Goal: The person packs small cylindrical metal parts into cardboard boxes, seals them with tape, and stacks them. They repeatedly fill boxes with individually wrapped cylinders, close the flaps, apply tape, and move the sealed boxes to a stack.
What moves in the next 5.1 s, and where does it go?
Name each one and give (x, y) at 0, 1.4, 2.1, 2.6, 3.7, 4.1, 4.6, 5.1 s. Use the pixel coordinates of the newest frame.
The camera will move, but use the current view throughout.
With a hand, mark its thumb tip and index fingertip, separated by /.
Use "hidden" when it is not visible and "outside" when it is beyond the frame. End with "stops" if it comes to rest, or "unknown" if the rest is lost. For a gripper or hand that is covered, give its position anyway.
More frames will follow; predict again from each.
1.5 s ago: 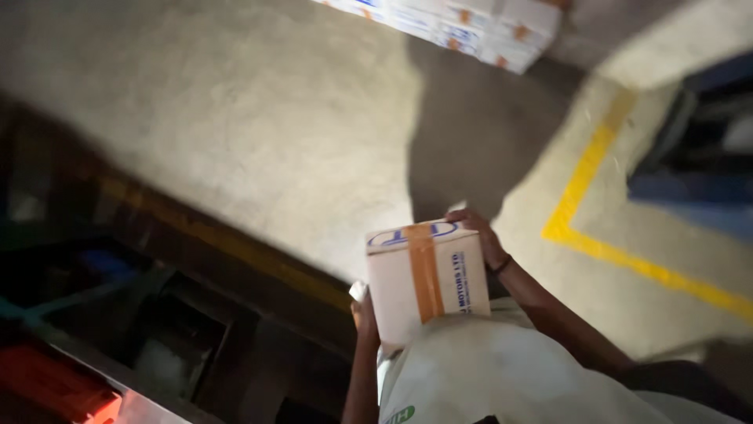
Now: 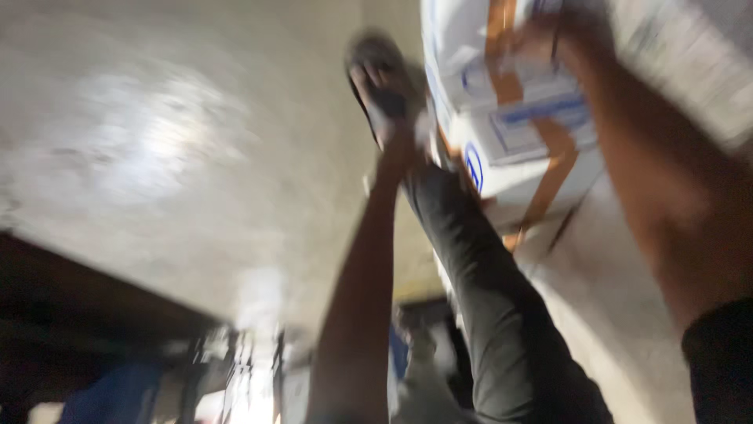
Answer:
bundle of pink-striped plastic bags: (368, 185) (378, 413) outside outside outside stops
left hand: (432, 144)/(426, 119) (352, 411)/(361, 402) outside outside outside stops

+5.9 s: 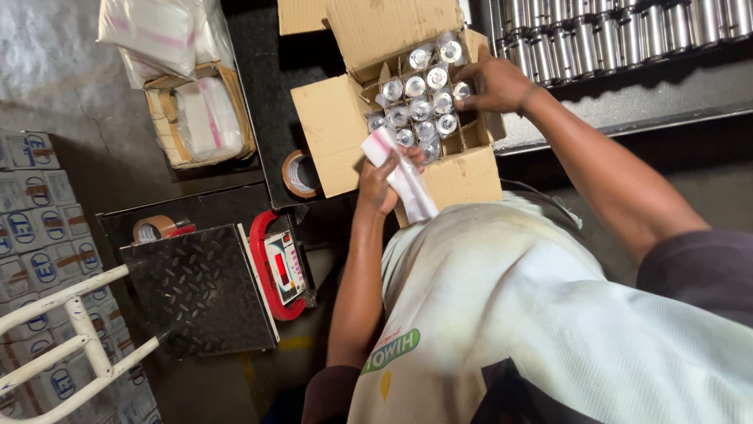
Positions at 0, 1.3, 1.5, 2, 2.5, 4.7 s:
bundle of pink-striped plastic bags: (399, 174) (439, 133) (432, 138) (439, 124) (388, 193) (427, 123)
shiny metal cylinder: hidden (597, 43) (640, 40) (577, 95) (478, 166) hidden
clear plastic bag: hidden (484, 111) (477, 116) (483, 112) (448, 162) hidden
left hand: (399, 145)/(405, 135) (462, 122)/(450, 127) (452, 127)/(442, 131) (460, 115)/(456, 119) (393, 153)/(394, 148) (445, 113)/(440, 117)
right hand: (450, 115)/(447, 86) (557, 71)/(596, 55) (613, 49)/(662, 22) (601, 85)/(583, 107) (474, 169)/(469, 136) unknown

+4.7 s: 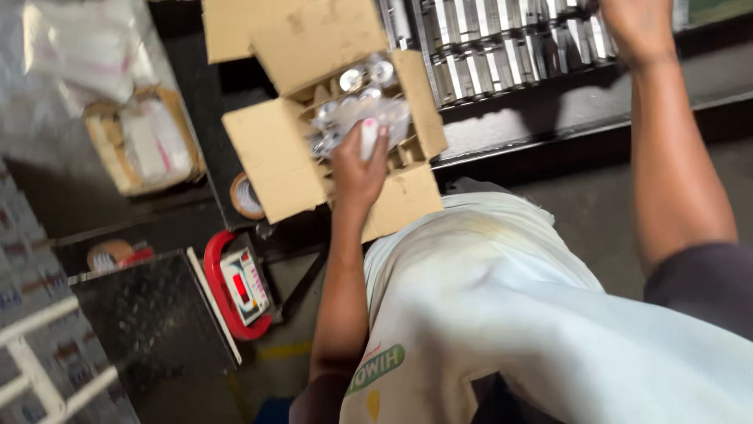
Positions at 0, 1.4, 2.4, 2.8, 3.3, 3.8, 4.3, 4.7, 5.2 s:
bundle of pink-striped plastic bags: (367, 141) (401, 138) (362, 201) (358, 208) (418, 139) (386, 138) (372, 176) (370, 195) (413, 142)
shiny metal cylinder: hidden hidden (401, 172) (328, 170) stops
shiny metal cylinder: hidden hidden hidden hidden hidden hidden (436, 167) (400, 159) (400, 159)
clear plastic bag: (374, 118) (352, 176) hidden hidden hidden hidden hidden hidden hidden
clear plastic bag: hidden (435, 146) (373, 171) (328, 170) stops
clear plastic bag: hidden hidden hidden hidden (452, 144) (427, 112) (420, 161) (400, 158) hidden
left hand: (383, 130)/(381, 134) (412, 142)/(407, 137) (343, 167)/(353, 168) (353, 184)/(357, 174) (433, 142)/(416, 133) (404, 129)/(402, 137) (377, 143)/(384, 146) (375, 178)/(378, 162) (426, 149)/(403, 139)

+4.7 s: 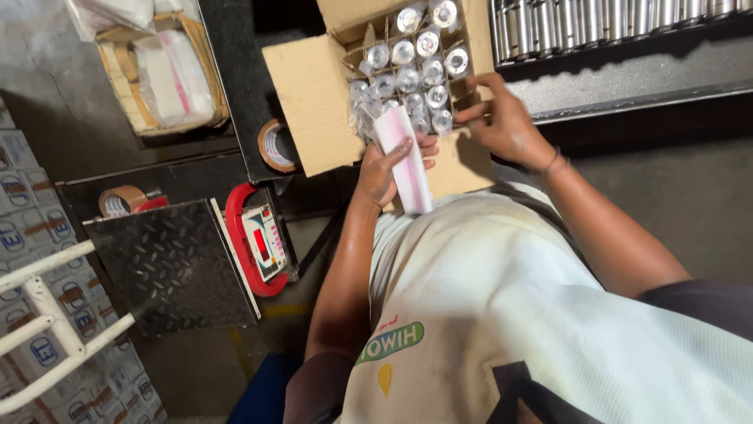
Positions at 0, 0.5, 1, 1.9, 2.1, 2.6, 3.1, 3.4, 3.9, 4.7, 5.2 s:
bundle of pink-striped plastic bags: (404, 159) (455, 104) (430, 97) (372, 184) (375, 170) (435, 103) (413, 101) (421, 104) (422, 99) (381, 176) (410, 98)
shiny metal cylinder: hidden hidden hidden hidden hidden hidden hidden (589, 15) (559, 52) (348, 51) (348, 51)
clear plastic bag: hidden (496, 111) (461, 76) (361, 61) hidden hidden hidden hidden hidden hidden hidden
clear plastic bag: hidden hidden hidden hidden hidden (462, 113) (441, 86) (446, 92) (455, 82) (359, 46) hidden
left hand: (412, 140)/(414, 124) (469, 113)/(443, 100) (450, 92)/(445, 94) (366, 151)/(369, 152) (379, 147)/(378, 135) (452, 106)/(449, 104) (440, 91)/(434, 95) (442, 88)/(433, 99) (439, 86)/(434, 93) (377, 154)/(382, 146) (437, 103)/(430, 110)
right hand: (461, 133)/(457, 103) (488, 121)/(489, 84) outside (359, 75)/(349, 56) (349, 122)/(336, 99) (458, 133)/(456, 92) outside (565, 26)/outside (578, 38)/(548, 68) (370, 71)/(359, 13) (473, 115)/(478, 83)

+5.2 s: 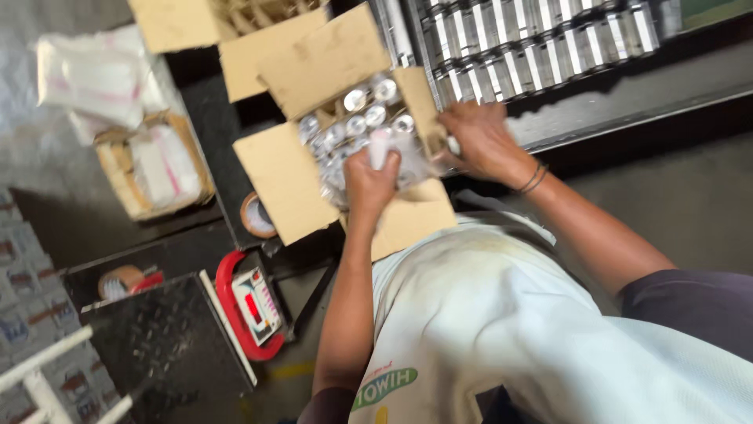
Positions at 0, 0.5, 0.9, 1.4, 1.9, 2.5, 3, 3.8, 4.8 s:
bundle of pink-striped plastic bags: (378, 153) (376, 159) (430, 165) (362, 230) (385, 196) (393, 165) (396, 166) (354, 125) (346, 242)
shiny metal cylinder: (335, 185) (335, 185) (335, 185) (335, 185) (335, 185) (335, 185) (335, 185) (346, 111) (346, 105)
shiny metal cylinder: hidden outside (413, 140) (335, 115) stops
shiny metal cylinder: hidden hidden hidden hidden hidden (640, 30) (632, 32) (446, 124) (348, 191)
clear plastic bag: (409, 159) (409, 147) (397, 148) (336, 115) hidden hidden hidden hidden hidden
clear plastic bag: hidden hidden hidden hidden hidden (449, 159) (417, 154) (441, 120) (356, 186)
left hand: (402, 155)/(398, 161) (394, 149)/(389, 158) (423, 157)/(421, 147) (354, 193)/(358, 198) (371, 179)/(375, 162) (418, 138)/(408, 143) (415, 156)/(409, 165) (381, 86)/(364, 81) (331, 206)/(331, 219)
right hand: (435, 162)/(435, 135) outside (435, 163)/(424, 142) (327, 101)/(330, 89) (394, 158)/(395, 157) (453, 150)/(456, 136) (607, 61)/(635, 46) (448, 138)/(450, 109) (373, 210)/(344, 179)

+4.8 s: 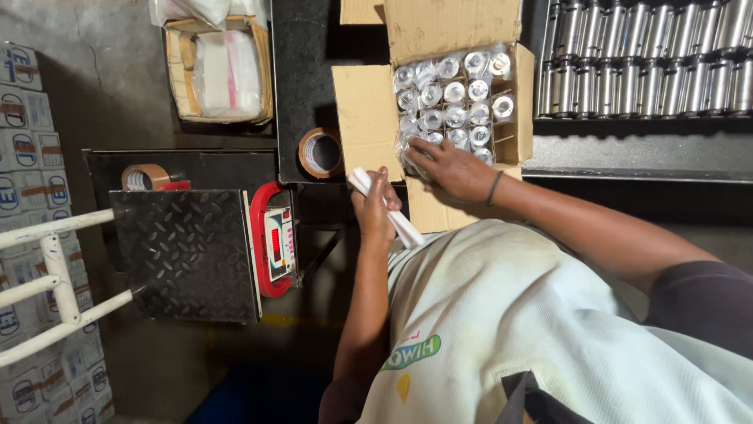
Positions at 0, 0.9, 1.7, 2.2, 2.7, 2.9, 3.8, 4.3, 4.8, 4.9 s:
bundle of pink-striped plastic bags: (386, 208) (428, 168) (468, 130) (429, 182) (443, 181) (472, 176) (476, 140) (434, 180) (437, 194) (436, 182)
shiny metal cylinder: hidden hidden (602, 108) (481, 151) hidden hidden hidden hidden hidden hidden
shiny metal cylinder: hidden hidden hidden hidden hidden hidden (662, 48) (493, 177) (494, 139) hidden
clear plastic bag: hidden (479, 158) (509, 116) (479, 152) hidden hidden hidden hidden hidden hidden
clear plastic bag: hidden hidden hidden hidden hidden (482, 140) (501, 136) (482, 168) (494, 143) hidden
left hand: (383, 169)/(379, 181) (454, 141)/(448, 137) (489, 122)/(480, 127) (434, 139)/(439, 145) (458, 163)/(462, 152) (466, 143)/(473, 130) (496, 131)/(491, 134) (447, 146)/(450, 157) (451, 173)/(456, 172) (443, 158)/(446, 151)
right hand: (425, 185)/(407, 145) (492, 149)/(503, 141) (625, 84)/(595, 114) (483, 165)/(483, 150) (477, 154)/(475, 142) (507, 130)/(506, 131) (669, 55)/(649, 72) (498, 179)/(491, 162) (473, 152)/(493, 133) (464, 158)/(477, 145)

